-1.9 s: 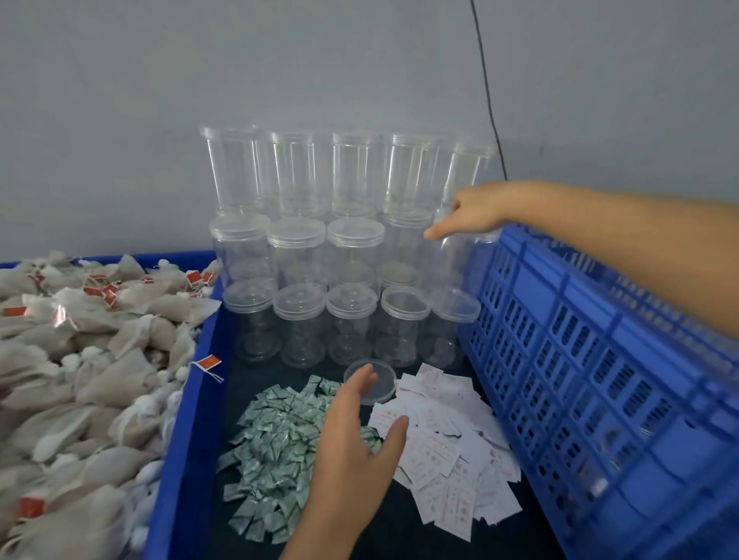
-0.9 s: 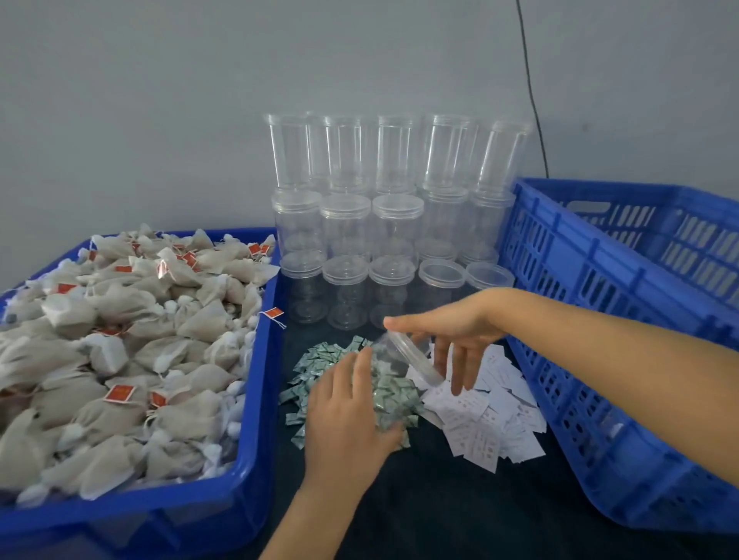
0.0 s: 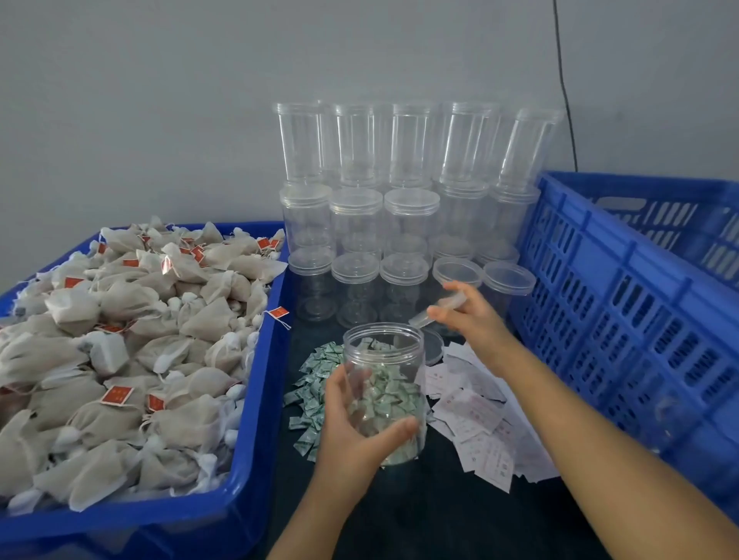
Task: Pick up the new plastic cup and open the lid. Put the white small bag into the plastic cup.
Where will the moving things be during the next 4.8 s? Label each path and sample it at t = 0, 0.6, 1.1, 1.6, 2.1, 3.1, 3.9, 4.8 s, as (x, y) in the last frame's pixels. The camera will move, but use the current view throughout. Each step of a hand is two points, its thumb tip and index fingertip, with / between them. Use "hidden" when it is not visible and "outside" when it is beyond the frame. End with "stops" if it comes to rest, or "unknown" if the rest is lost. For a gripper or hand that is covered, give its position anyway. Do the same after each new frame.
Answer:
clear plastic jar: (386, 394) (370, 379) (355, 356) (322, 451) (321, 452) (329, 444) (329, 452) (325, 446)
clear plastic lid: (439, 309) (417, 339) (418, 343) stops
white tea bag: hidden hidden hidden hidden (216, 348) (331, 433) (329, 469) (326, 474)
left hand: (426, 432)/(368, 361) (418, 431)/(344, 358) (411, 412)/(337, 332) (205, 376)/(201, 386) (214, 324)/(195, 340) (326, 410)/(329, 414) (335, 464)/(337, 457) (246, 357)/(235, 322)
right hand: (423, 309)/(437, 287) (398, 359)/(432, 322) (355, 404)/(358, 305) (292, 513)/(326, 398) (292, 509)/(331, 401) (294, 499)/(332, 395) (293, 506)/(336, 397) (297, 507)/(333, 400)

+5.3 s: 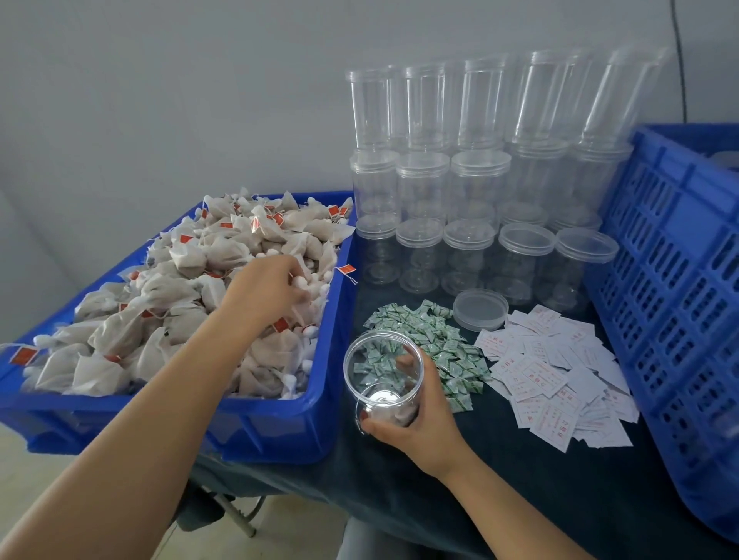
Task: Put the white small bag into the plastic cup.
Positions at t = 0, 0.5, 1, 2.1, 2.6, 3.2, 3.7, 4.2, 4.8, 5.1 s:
white tea bag: (300, 285) (349, 288) (386, 356) (392, 402) hidden hidden (383, 404) stops
white tea bag: hidden hidden hidden hidden hidden hidden hidden hidden (281, 261) (341, 279)
left hand: (307, 290)/(301, 280) (357, 275)/(362, 264) (383, 343)/(399, 344) (380, 370)/(384, 372) unknown

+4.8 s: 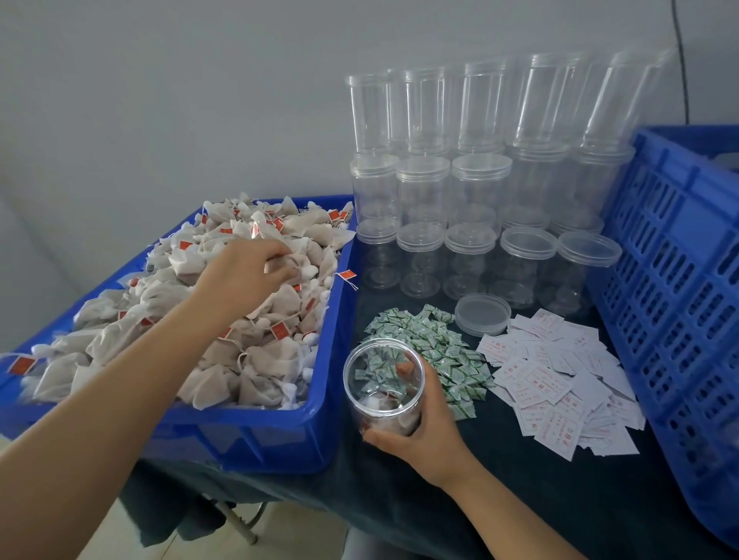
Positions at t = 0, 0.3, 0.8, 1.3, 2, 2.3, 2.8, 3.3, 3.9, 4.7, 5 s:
clear plastic jar: (385, 390) (385, 389) (386, 392) (392, 394) (395, 394) (392, 393) (387, 390) (407, 406) stops
white tea bag: (281, 268) (341, 286) (383, 354) (395, 390) (397, 401) (394, 405) (389, 410) (414, 415) (414, 415) (407, 412) hidden
white tea bag: hidden hidden hidden hidden hidden hidden hidden hidden (289, 301) (371, 295) (404, 367)
left hand: (296, 265)/(292, 250) (344, 286)/(344, 282) (384, 350)/(384, 344) (401, 368)/(409, 364) (406, 371)/(401, 379) (401, 392)/(399, 389) (357, 291)/(363, 294) (287, 304)/(302, 276) (287, 294)/(294, 278) (368, 286)/(376, 281) (409, 360)/(404, 354)
right hand: (360, 437)/(394, 353) (361, 438)/(394, 354) (361, 435)/(395, 353) (361, 436)/(397, 354) (363, 435)/(397, 353) (362, 436)/(397, 351) (364, 438)/(395, 355) (388, 457)/(414, 368) (385, 456)/(415, 365) (374, 442)/(410, 356) (375, 441)/(410, 357)

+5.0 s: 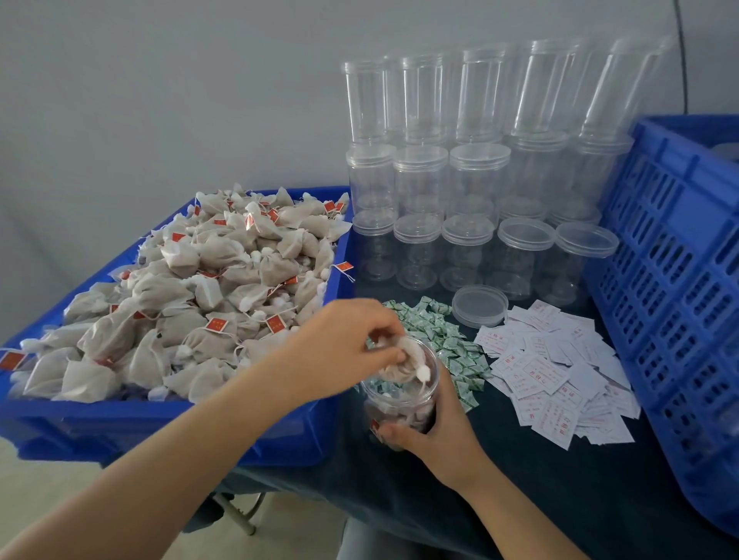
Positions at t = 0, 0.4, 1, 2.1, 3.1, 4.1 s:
white tea bag: (403, 359) (415, 381) (400, 408) (401, 386) stops
white tea bag: hidden hidden hidden (286, 271) (279, 279) (389, 295)
left hand: (408, 352)/(403, 345) (418, 357)/(411, 361) (408, 384)/(402, 386) (282, 269)/(277, 251) (278, 277)/(274, 262) (391, 284)/(393, 273)

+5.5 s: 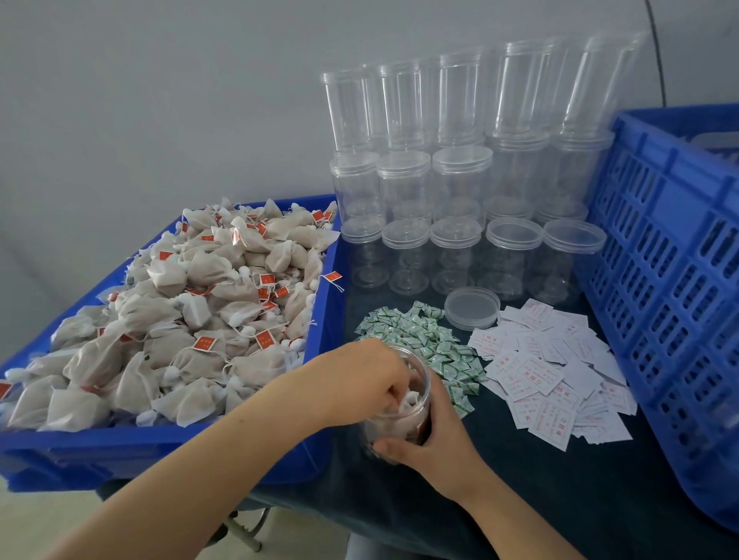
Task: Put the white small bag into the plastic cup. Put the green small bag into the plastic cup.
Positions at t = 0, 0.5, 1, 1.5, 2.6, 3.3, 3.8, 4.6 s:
clear plastic jar: (397, 408) (395, 409) (392, 400) (391, 401) (392, 400) (391, 402) (398, 408) (415, 412)
white tea bag: (403, 405) (399, 411) (397, 399) (394, 400) (395, 399) (394, 399) (400, 411) (410, 421)
small green packets: hidden hidden hidden hidden hidden (390, 352) (402, 400) (430, 411)
left hand: (390, 384)/(393, 396) (391, 389)/(400, 412) (392, 319)/(402, 307) (388, 350)/(400, 334) (402, 343)/(405, 342) (382, 347)/(400, 345) (388, 374)/(397, 385) (428, 309)/(429, 317)
right hand: (371, 450)/(401, 358) (370, 448)/(400, 358) (368, 446)/(403, 357) (367, 442)/(404, 359) (368, 440)/(403, 357) (371, 452)/(401, 361) (371, 444)/(403, 358) (396, 463)/(421, 374)

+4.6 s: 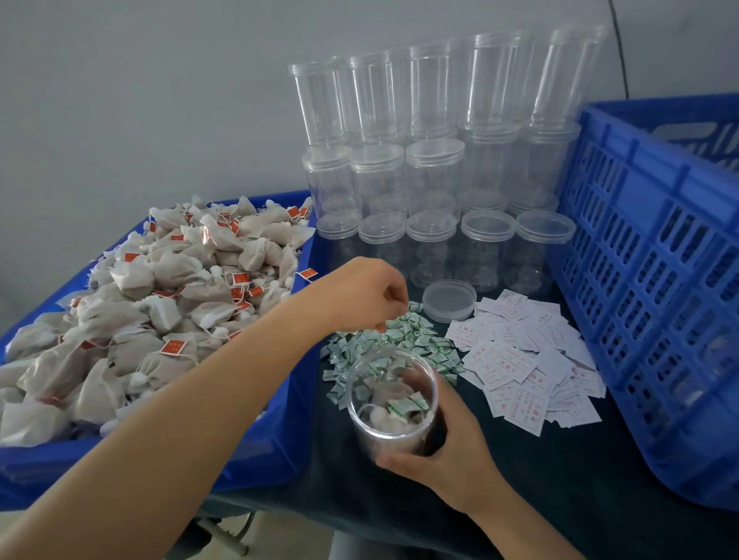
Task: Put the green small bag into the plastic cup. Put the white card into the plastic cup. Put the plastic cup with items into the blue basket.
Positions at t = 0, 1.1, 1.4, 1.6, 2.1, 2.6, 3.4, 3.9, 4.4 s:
clear plastic jar: (393, 406) (498, 413) (497, 414) (497, 414) (501, 413) (499, 417) (500, 424) (501, 422) (506, 418)
white tea bag: (388, 416) (490, 412) (489, 414) (488, 414) (492, 413) (491, 414) hidden hidden hidden
small green packets: (408, 405) (512, 412) (512, 414) (510, 414) (515, 412) (513, 413) (531, 415) hidden hidden
white printed card: hidden hidden (492, 341) (487, 343) (481, 338) (495, 357) (504, 412) stops
left hand: (403, 303)/(404, 311) (487, 349)/(489, 339) (486, 344)/(488, 330) (486, 343)/(479, 337) (481, 320)/(475, 332) (487, 337)/(488, 332) (516, 373)/(526, 374) (535, 373)/(529, 363) (462, 350)/(476, 354)
right hand: (374, 459)/(398, 368) (475, 451)/(503, 374) (473, 450)/(503, 375) (473, 456)/(500, 384) (477, 463)/(509, 374) (473, 464)/(509, 373) (475, 451)/(506, 375) (476, 460)/(505, 374) (480, 437)/(486, 316)

